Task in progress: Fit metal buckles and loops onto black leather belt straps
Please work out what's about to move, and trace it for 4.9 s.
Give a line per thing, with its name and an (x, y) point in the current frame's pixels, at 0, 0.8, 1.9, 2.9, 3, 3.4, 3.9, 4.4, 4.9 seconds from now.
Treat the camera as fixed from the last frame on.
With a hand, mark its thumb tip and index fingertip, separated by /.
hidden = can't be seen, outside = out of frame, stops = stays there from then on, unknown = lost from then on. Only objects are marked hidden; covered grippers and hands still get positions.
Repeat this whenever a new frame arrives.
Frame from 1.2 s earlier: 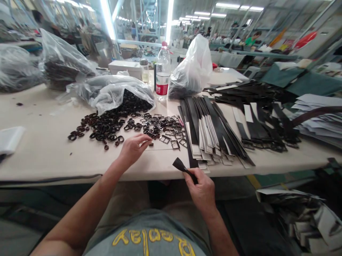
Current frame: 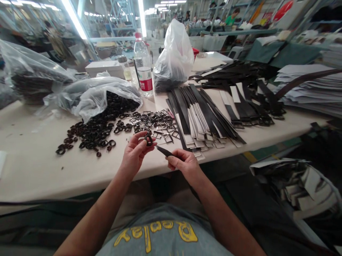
black leather strap: (174, 158) (168, 159) (169, 168) (178, 166) (178, 166) (180, 164) (178, 162) (181, 158) (175, 159)
small black belt loop: (149, 140) (162, 152) (164, 165) (174, 163) (174, 163) (177, 160) hidden hidden hidden
metal buckle: hidden hidden hidden hidden hidden (172, 138) (169, 137) (168, 138) (172, 150)
left hand: (147, 140)/(146, 135) (161, 154)/(163, 149) (162, 164)/(165, 160) (172, 162)/(177, 163) (173, 162)/(178, 163) (176, 158)/(179, 161) (167, 138)/(166, 139) (166, 134)/(164, 135) (168, 149)/(167, 151)
right hand: (167, 157)/(169, 162) (163, 158)/(165, 165) (162, 171)/(158, 162) (172, 166)/(171, 170) (172, 166)/(171, 169) (176, 165)/(175, 172) (178, 163)/(177, 170) (181, 159)/(178, 164) (175, 161)/(174, 166)

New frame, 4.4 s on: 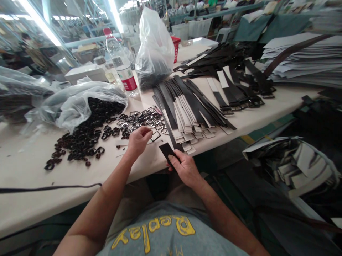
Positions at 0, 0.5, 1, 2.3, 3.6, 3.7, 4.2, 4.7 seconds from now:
black leather strap: (170, 154) (164, 157) (157, 161) (151, 161) (150, 175) (151, 177) (157, 185) (146, 138)
metal buckle: (155, 136) (155, 149) (146, 156) (148, 163) (139, 176) (139, 178) (134, 188) (121, 189)
left hand: (153, 132)/(152, 134) (153, 149)/(154, 150) (144, 154)/(146, 155) (148, 159)/(138, 142) (140, 189)/(150, 163) (138, 186)/(147, 170) (139, 188)/(143, 182) (147, 181)/(152, 183)
right hand: (169, 156)/(168, 161) (164, 159)/(163, 164) (158, 164)/(157, 170) (152, 166)/(151, 171) (149, 177)/(154, 181) (150, 179)/(158, 185) (166, 184)/(173, 189) (123, 161)/(114, 161)

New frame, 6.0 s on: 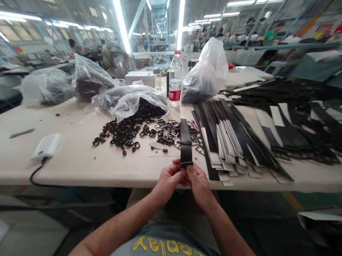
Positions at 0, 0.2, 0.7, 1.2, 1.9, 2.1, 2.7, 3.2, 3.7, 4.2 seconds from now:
black leather strap: (186, 148) (187, 146) (184, 153) (174, 155) (175, 153) (174, 152) (175, 155) stops
metal buckle: (186, 164) (187, 161) (189, 168) (177, 167) (182, 172) (183, 173) (184, 174) (185, 175) (184, 175) (184, 178)
small black belt loop: hidden hidden hidden (161, 148) (178, 167) (179, 167) (179, 170) (179, 174) (181, 175) (177, 177)
left hand: (189, 169)/(188, 172) (191, 172)/(190, 177) (140, 147)/(139, 148) (159, 153)/(157, 153) (176, 170)/(176, 164) (177, 168)/(180, 165) (177, 171)/(177, 166) (180, 176)/(182, 173) (179, 177)/(180, 172) (178, 181)/(177, 180)
right hand: (187, 163)/(177, 163) (187, 162)/(179, 163) (187, 169)/(181, 174) (177, 169)/(177, 181) (175, 171)/(178, 176) (175, 172)/(176, 178) (175, 174)/(178, 180) (179, 178)/(176, 179) (178, 180)/(176, 178) (178, 181)/(176, 183)

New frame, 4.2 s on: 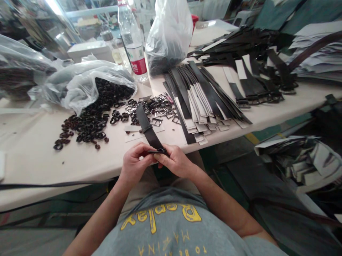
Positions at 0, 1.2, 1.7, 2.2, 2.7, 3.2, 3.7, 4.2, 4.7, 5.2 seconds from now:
black leather strap: (149, 132) (147, 132) (137, 131) (142, 136) (137, 139) (179, 103) (263, 74) hidden hidden hidden
small black belt loop: (154, 151) (157, 143) hidden hidden hidden hidden hidden hidden hidden hidden
black leather strap: hidden hidden hidden hidden hidden hidden hidden hidden (211, 83) (207, 77)
left hand: (156, 155)/(155, 154) (150, 132)/(156, 133) (156, 139)/(161, 140) (152, 149)/(159, 141) (153, 152)/(164, 151) unknown
right hand: (154, 155)/(155, 157) (157, 149)/(160, 155) (157, 150)/(158, 154) (155, 153)/(155, 159) (151, 159)/(147, 153) (200, 128)/(192, 133) (259, 78)/(262, 79) (208, 93)/(211, 93) (205, 90)/(210, 91) (203, 84)/(204, 84)

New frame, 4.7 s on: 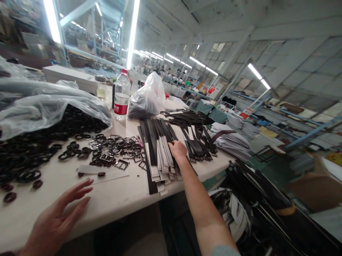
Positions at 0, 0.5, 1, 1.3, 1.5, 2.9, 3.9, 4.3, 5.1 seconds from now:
black leather strap: (173, 139) (171, 134) (130, 164) (121, 197) (125, 209) (114, 231) (148, 200) (151, 196) (133, 190)
small black belt loop: hidden hidden hidden hidden hidden hidden hidden (61, 148) (98, 178)
left hand: (89, 198)/(90, 181) (89, 199)/(91, 184) (102, 168)/(116, 159) (78, 174)/(75, 176) (82, 199)/(79, 198) (108, 224)/(110, 227) (103, 159)/(106, 156) (59, 154)/(61, 154) (97, 177)/(94, 184)
right hand: (169, 142)/(172, 143) (168, 138)/(168, 138) (152, 189)/(154, 190) (158, 214)/(161, 214) (157, 211)/(155, 204) (109, 230)/(110, 237) (146, 199)/(145, 201) (148, 196)/(149, 196) (132, 189)/(131, 192)

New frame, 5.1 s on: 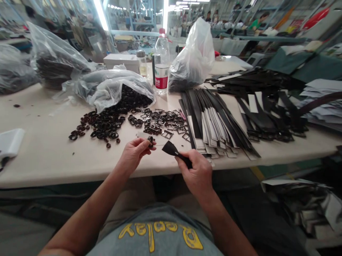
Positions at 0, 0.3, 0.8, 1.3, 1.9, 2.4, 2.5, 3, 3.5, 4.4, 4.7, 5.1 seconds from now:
black leather strap: (181, 156) (173, 158) (174, 176) (173, 167) (171, 166) (175, 162) (179, 164) (189, 164) (187, 164) (177, 155) (181, 157) (182, 161)
small black belt loop: (151, 142) (157, 147) (166, 173) (171, 165) (175, 169) (180, 167) (183, 166) hidden hidden hidden hidden hidden
small black belt loop: hidden hidden hidden hidden hidden hidden hidden hidden (155, 125) (167, 146) (176, 154) (177, 159)
left hand: (151, 141)/(149, 146) (160, 148)/(157, 141) (165, 159)/(164, 166) (170, 158)/(179, 156) (168, 160)/(169, 160) (170, 157)/(169, 144) (170, 154)/(171, 145) (151, 130)/(152, 128) (155, 125)/(156, 125) (167, 146)/(167, 143) (175, 153)/(167, 133) (173, 157)/(170, 155)
right hand: (180, 155)/(179, 157) (170, 158)/(170, 160) (172, 175)/(172, 177) (172, 171)/(173, 164) (177, 172)/(175, 180) (173, 167)/(175, 159) (176, 166)/(176, 160) (187, 163)/(185, 163) (186, 164)/(184, 162) (178, 158)/(177, 158) (177, 159)/(180, 156) (178, 166)/(176, 165)

